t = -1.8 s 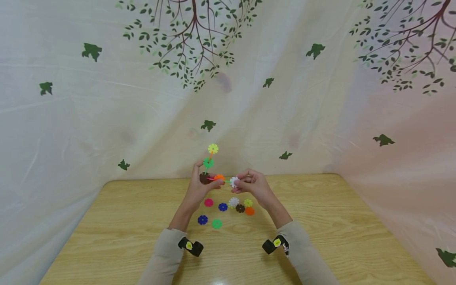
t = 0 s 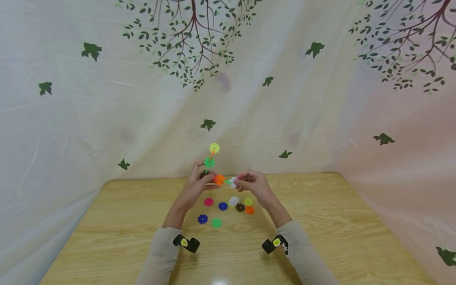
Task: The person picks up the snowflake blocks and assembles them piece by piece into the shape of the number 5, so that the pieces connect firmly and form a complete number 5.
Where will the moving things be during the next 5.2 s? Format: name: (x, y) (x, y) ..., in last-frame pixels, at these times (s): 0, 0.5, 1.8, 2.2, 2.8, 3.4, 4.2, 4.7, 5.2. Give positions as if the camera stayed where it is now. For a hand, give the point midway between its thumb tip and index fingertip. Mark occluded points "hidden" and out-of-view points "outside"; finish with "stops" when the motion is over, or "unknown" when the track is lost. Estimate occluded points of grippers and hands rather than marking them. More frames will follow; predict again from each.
white snowflake block: (234, 183) (228, 187) (219, 196) (217, 195) (215, 192) stops
green snowflake block: (217, 223) (217, 223) (217, 223) (217, 223) (217, 223) (218, 224) (223, 205) (225, 188) (224, 188)
left hand: (213, 167) (212, 166) (213, 179) stops
right hand: (236, 180) (230, 186) (222, 196) (221, 201) (220, 219) (219, 225) (224, 204) (227, 186) (226, 186)

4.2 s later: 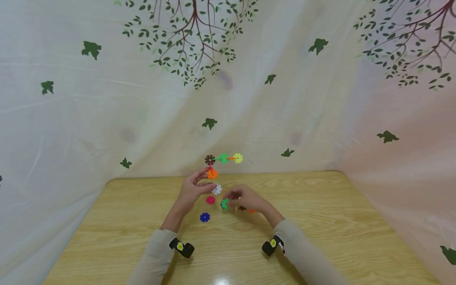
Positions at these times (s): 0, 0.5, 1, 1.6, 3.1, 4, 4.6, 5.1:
green snowflake block: (224, 203) (227, 187) stops
right hand: (226, 202) (228, 185) (227, 185) (227, 186) (227, 185) (226, 185) (229, 188) (248, 204)

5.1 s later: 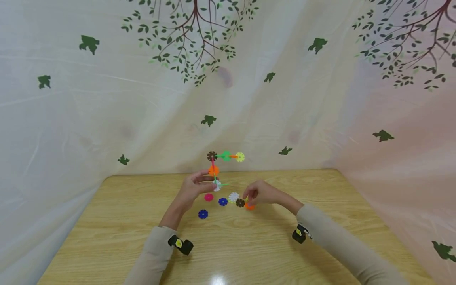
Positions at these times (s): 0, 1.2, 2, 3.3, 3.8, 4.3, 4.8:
orange snowflake block: (249, 206) (250, 207) (236, 187) (227, 181) stops
right hand: (246, 202) (251, 208) (237, 184) (228, 179) stops

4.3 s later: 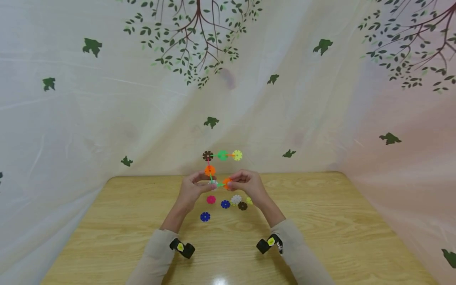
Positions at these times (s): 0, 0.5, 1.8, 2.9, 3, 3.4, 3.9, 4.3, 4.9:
yellow snowflake block: (249, 201) (249, 201) (249, 201) (250, 202) (247, 201) (239, 189) (232, 181) (230, 180) (229, 179)
right hand: (229, 182) (229, 182) (250, 201) (250, 201) (248, 198) (240, 187) (234, 180) stops

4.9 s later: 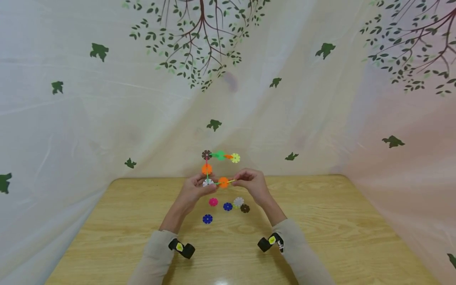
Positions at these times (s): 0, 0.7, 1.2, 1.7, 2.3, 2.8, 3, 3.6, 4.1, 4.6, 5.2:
multicolored snowflake block assembly: (210, 162) (210, 165) (203, 170) (199, 169) (196, 169) (194, 169) (194, 168) (193, 167) (192, 165) (187, 163) (188, 163)
white snowflake block: (208, 184) (206, 186) (209, 196) (210, 194) (208, 192) hidden hidden hidden hidden hidden hidden
orange snowflake block: (224, 183) (222, 185) (222, 185) (221, 181) (218, 180) (215, 181) (215, 182) (214, 180) (212, 179) (207, 179) (206, 180)
yellow snowflake block: (232, 180) (230, 184) (230, 182) (229, 180) (225, 182) (223, 183) (223, 183) (221, 182) (219, 182) (215, 183) (214, 184)
left hand: (217, 181) (221, 185) (222, 185) (221, 181) (218, 179) (216, 180) (215, 181) (215, 179) (211, 177) (207, 177) (206, 178)
right hand: (234, 181) (232, 182) (233, 181) (232, 180) (227, 182) (226, 183) (225, 183) (223, 183) (222, 184) (223, 196) (216, 215)

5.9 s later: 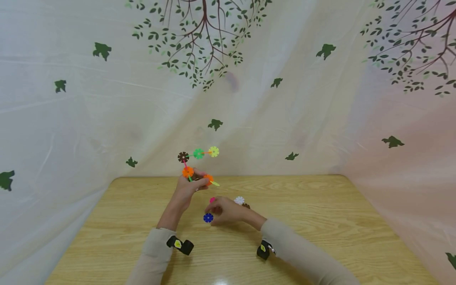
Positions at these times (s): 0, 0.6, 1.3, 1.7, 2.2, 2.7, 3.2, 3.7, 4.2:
blue snowflake block: (208, 218) (210, 219) (214, 210) (216, 196) (219, 186) (223, 181) stops
right hand: (209, 219) (211, 219) (215, 208) (217, 195) (221, 186) (225, 181) stops

